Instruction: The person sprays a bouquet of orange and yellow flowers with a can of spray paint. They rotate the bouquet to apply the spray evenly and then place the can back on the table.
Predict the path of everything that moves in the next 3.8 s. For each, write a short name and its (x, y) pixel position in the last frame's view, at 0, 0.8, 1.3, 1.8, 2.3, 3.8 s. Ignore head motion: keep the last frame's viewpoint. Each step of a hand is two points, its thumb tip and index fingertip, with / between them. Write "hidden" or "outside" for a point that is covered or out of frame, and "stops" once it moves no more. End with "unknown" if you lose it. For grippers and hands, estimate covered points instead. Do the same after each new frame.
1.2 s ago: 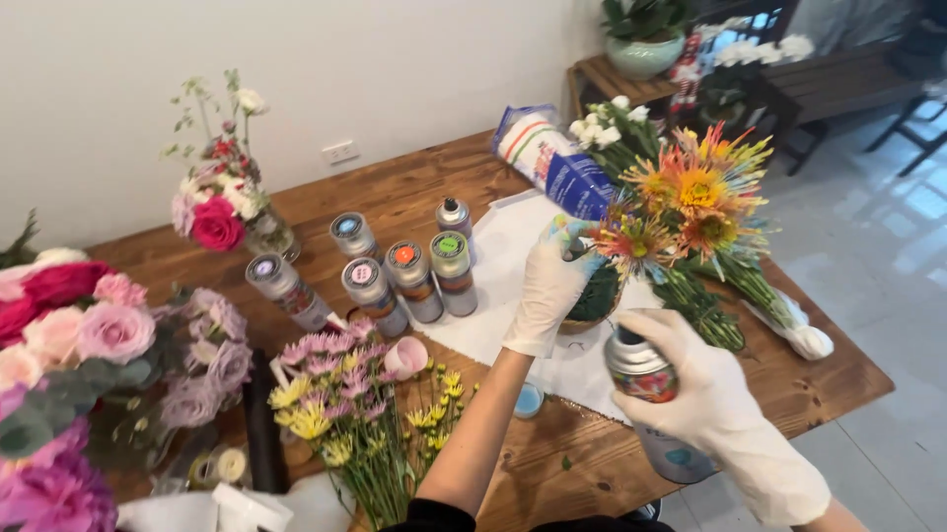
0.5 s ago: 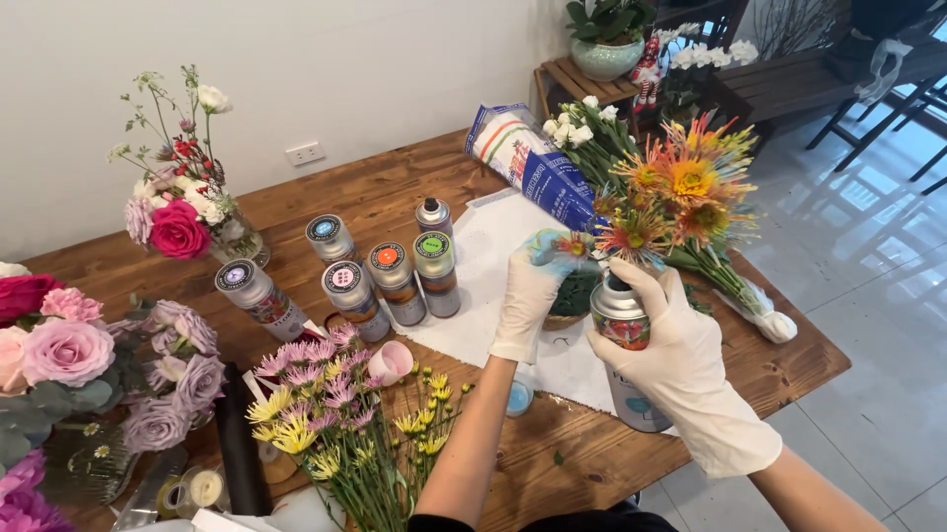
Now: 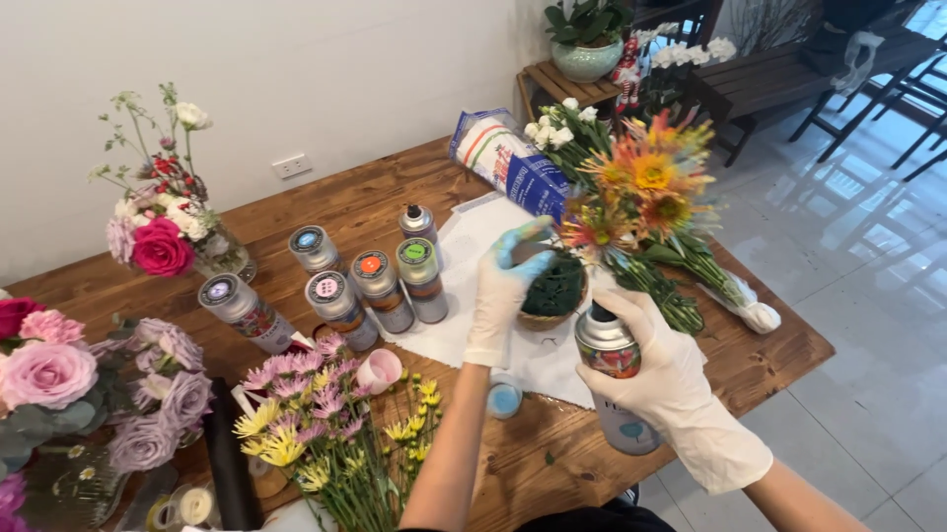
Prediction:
orange and yellow flower bouquet: (639, 189) (606, 201) (579, 194) (563, 219) (542, 231) (505, 246)
blue floral spray paint can: (618, 378) (727, 346) (762, 328) (773, 286) (771, 249) (723, 277)
left hand: (561, 253)/(547, 227) (599, 262)/(582, 258) (588, 265)/(570, 257) (665, 259)/(632, 241) (644, 236)/(596, 228) (584, 326)/(575, 316)
right hand: (576, 368)/(593, 296) (674, 337)/(697, 249) (712, 303)/(740, 219) (727, 276)/(738, 193) (726, 245)/(724, 166) (699, 269)/(701, 191)

